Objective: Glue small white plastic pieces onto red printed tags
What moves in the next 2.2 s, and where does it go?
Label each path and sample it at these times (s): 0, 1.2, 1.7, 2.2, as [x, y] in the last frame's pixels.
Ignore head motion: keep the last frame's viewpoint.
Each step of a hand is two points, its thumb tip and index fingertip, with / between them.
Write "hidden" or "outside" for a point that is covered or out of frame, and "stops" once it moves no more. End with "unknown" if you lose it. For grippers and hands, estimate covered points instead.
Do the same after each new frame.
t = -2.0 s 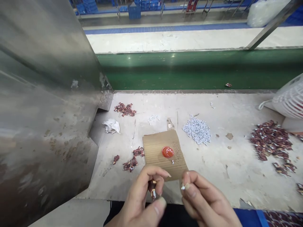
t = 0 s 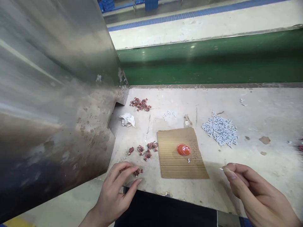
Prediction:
red printed tag: [137, 172] [186, 213] [185, 212] [189, 195]
left hand: [136, 176]/[141, 167] outside/[182, 212] outside/[186, 212] [189, 204]/[182, 195]

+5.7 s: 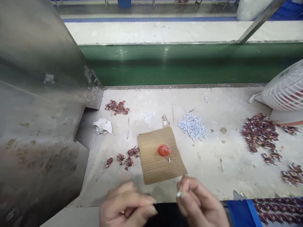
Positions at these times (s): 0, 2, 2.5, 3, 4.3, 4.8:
small white plastic piece: [178, 195] hidden hidden outside hidden hidden
left hand: [153, 207]/[152, 208] outside outside outside outside outside

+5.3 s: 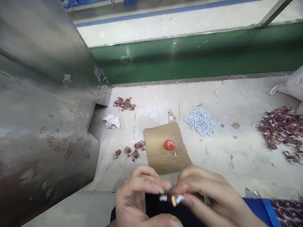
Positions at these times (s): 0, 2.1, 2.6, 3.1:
red printed tag: [171, 199] [228, 69] stops
red printed tag: [118, 154] [143, 196] hidden hidden
left hand: outside/[159, 196] [180, 203]/[184, 198] [178, 207]/[182, 202] [173, 199]/[173, 189]

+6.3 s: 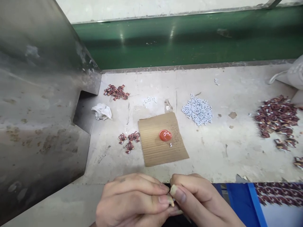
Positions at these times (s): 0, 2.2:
red printed tag: [171, 200] [181, 221]
left hand: [174, 206]/[170, 209] outside
right hand: [176, 189]/[191, 217] [180, 211]/outside

